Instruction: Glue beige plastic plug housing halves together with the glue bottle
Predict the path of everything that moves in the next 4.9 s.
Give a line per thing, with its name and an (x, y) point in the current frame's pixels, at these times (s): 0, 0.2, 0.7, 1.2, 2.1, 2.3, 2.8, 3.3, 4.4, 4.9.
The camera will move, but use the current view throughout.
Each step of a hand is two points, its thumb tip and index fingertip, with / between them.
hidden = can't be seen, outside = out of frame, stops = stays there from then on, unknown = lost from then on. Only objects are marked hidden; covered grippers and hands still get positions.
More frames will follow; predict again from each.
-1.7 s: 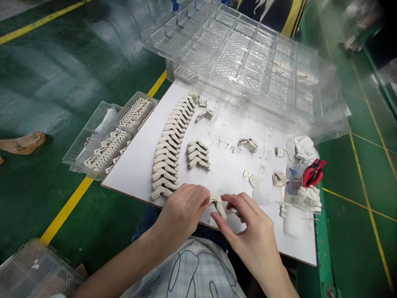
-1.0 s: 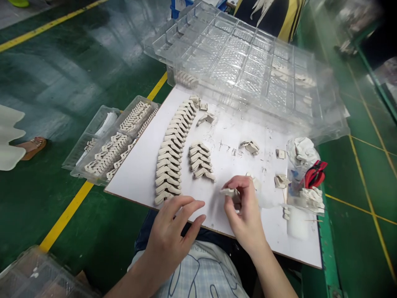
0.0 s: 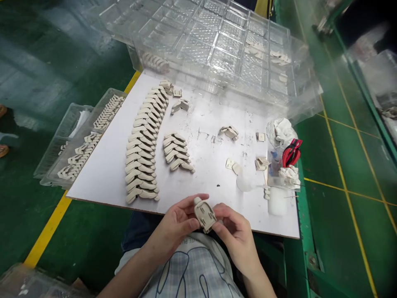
translucent glue bottle: (245, 182) (245, 182) (267, 181) (251, 192) (245, 191) (245, 191) (247, 195) (247, 200) (221, 155) (213, 155)
beige housing half with round peg: (205, 214) (200, 212) (205, 199) stops
left hand: (201, 220)/(204, 208) (198, 219)/(205, 208) (203, 191)/(211, 191) (202, 191)/(215, 195) (202, 194)/(215, 197) (202, 194)/(216, 196) (202, 193)/(217, 194) (203, 194)/(217, 194) (200, 193)/(211, 196) (203, 197)/(210, 196)
right hand: (208, 221)/(204, 223) (240, 205)/(243, 205) (270, 187)/(265, 183) (241, 180)/(252, 203) (238, 175)/(247, 205) (238, 175)/(246, 205) (239, 180)/(249, 208) (238, 186)/(250, 213) (215, 157)/(217, 157) (236, 170)/(240, 164)

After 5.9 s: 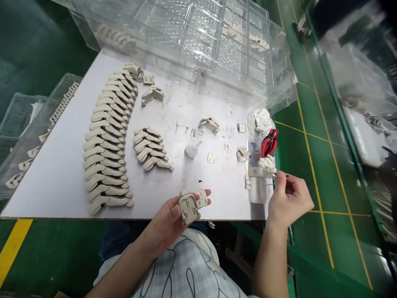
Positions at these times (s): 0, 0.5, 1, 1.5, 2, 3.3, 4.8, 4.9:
beige housing half with round peg: (189, 209) (183, 202) (183, 203) (183, 203) (187, 206) (186, 202) (192, 203) (192, 202)
small beige cover plate: (202, 198) (196, 195) (194, 195) (196, 195) (201, 196) (190, 204) (192, 201) (192, 201)
thin metal applicator needle: (277, 176) (268, 185) (225, 191) (257, 190) (285, 183) hidden hidden hidden
left hand: (181, 202)/(198, 199) (174, 195)/(193, 193) (174, 195)/(194, 193) (172, 197)/(193, 194) (177, 200)/(196, 196) (187, 210)/(184, 196) (189, 204)/(192, 210) (188, 202)/(191, 209)
right hand: (281, 169)/(283, 177) (300, 185)/(290, 198) (248, 181)/(241, 193) (277, 184)/(269, 194) (303, 174)/(293, 190) (190, 213)/(191, 196) (195, 205)/(196, 210) (195, 204)/(196, 209)

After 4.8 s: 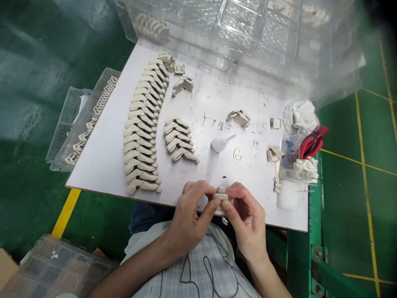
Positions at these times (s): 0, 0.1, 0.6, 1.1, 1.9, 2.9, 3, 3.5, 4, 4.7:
translucent glue bottle: (219, 145) (219, 145) (219, 145) (219, 145) (219, 145) (220, 146) (222, 149) (279, 161) (260, 177) (256, 178)
beige housing half with round peg: (220, 197) (220, 197) (219, 199) (220, 204) (205, 192) (185, 192) (188, 190) (190, 182) stops
small beige cover plate: (221, 195) (221, 195) (220, 197) (222, 205) hidden hidden hidden hidden hidden hidden
beige slotted housing half: (275, 153) (275, 153) (275, 153) (275, 153) (286, 152) (206, 186) (208, 188) (210, 181) stops
left hand: (217, 198)/(220, 205) (216, 195)/(219, 203) (212, 193)/(214, 207) (219, 206)/(214, 200) (210, 201)/(209, 188) (177, 194)/(200, 188) (179, 186)/(202, 183) (183, 179)/(202, 177) (183, 182)/(204, 179) (185, 181)/(206, 177)
right hand: (223, 200)/(224, 205) (222, 199)/(224, 204) (220, 205)/(221, 209) (220, 213)/(217, 210) (280, 152)/(277, 146) (220, 153)/(229, 145) (227, 149)/(230, 149) (287, 138)/(276, 164) (247, 159)/(263, 190) (242, 161)/(260, 192)

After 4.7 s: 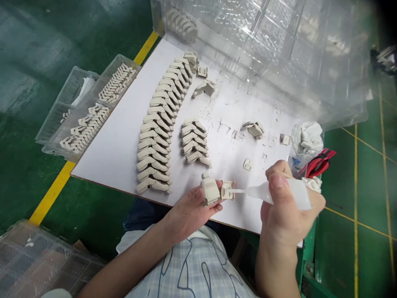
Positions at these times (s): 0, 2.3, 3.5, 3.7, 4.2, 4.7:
translucent glue bottle: (280, 193) (235, 159) stops
beige housing half with round peg: (210, 190) (217, 191) (223, 202) (232, 215) (236, 227) (220, 194)
thin metal applicator needle: hidden (301, 216) (357, 210) (344, 196) (344, 196) hidden
beige slotted housing half: (228, 190) (242, 193) (267, 208) (281, 217) (260, 222) (266, 204)
left hand: (205, 186)/(224, 184) (213, 179)/(226, 181) (224, 195)/(240, 198) (234, 219)/(252, 217) (237, 247)/(255, 230) (228, 207)/(232, 188)
right hand: (270, 175)/(282, 207) (360, 223)/(327, 226) (383, 214)/(372, 220) (339, 210)/(321, 208) (264, 210)/(249, 209) (264, 213)/(255, 190)

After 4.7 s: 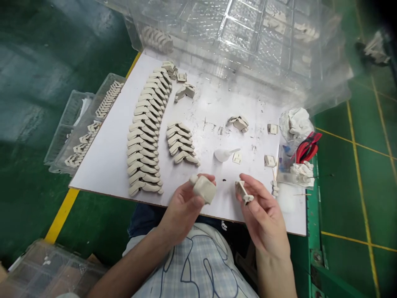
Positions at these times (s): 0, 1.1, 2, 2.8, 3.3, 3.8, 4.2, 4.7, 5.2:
translucent glue bottle: (222, 155) (222, 155) (222, 155) (222, 155) (222, 155) (222, 155) (222, 155) (222, 155) (241, 188)
beige housing half with round peg: (205, 189) (228, 181) (217, 198) (187, 165) stops
beige slotted housing half: (243, 192) (224, 197) (224, 197) hidden hidden hidden hidden hidden hidden
beige housing half with round peg: (240, 123) (240, 123) (240, 123) (240, 123) (244, 124) (246, 129) (211, 214) (193, 221) (196, 207)
left hand: (203, 197)/(214, 182) (220, 203)/(226, 192) (201, 206)/(219, 209) (182, 219)/(199, 220) (190, 201)/(205, 202) (190, 203)/(207, 205) (212, 195)/(226, 224) (207, 201)/(213, 204) (196, 180)/(207, 186)
right hand: (246, 201)/(239, 181) (221, 199)/(227, 182) (218, 200)/(216, 189) (223, 176)/(233, 182) (241, 128)/(243, 127) (260, 137)/(256, 132) (230, 208)/(217, 209) (234, 164)/(233, 162) (237, 191)/(225, 182)

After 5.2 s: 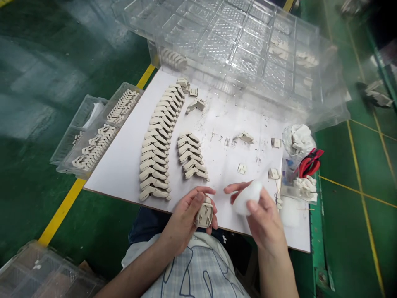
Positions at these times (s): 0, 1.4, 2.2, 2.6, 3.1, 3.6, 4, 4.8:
translucent glue bottle: (247, 198) (274, 197) (266, 195) (272, 198) (270, 200) (265, 207) (271, 206) (226, 156)
beige housing half with round peg: (204, 214) (214, 201) (214, 202) (215, 201) (215, 201) (215, 201) (216, 201) (215, 208)
left hand: (206, 188)/(215, 195) (215, 197)/(219, 185) (217, 197)/(219, 185) (216, 196)/(217, 185) (217, 195)/(218, 185) (216, 195)/(218, 184) (217, 194)/(219, 184) (217, 213)/(219, 200)
right hand: (245, 201)/(233, 191) (268, 179)/(267, 206) (258, 177)/(262, 206) (264, 180)/(266, 209) (261, 183)/(266, 213) (254, 189)/(267, 219) (260, 187)/(271, 218) (217, 160)/(222, 157)

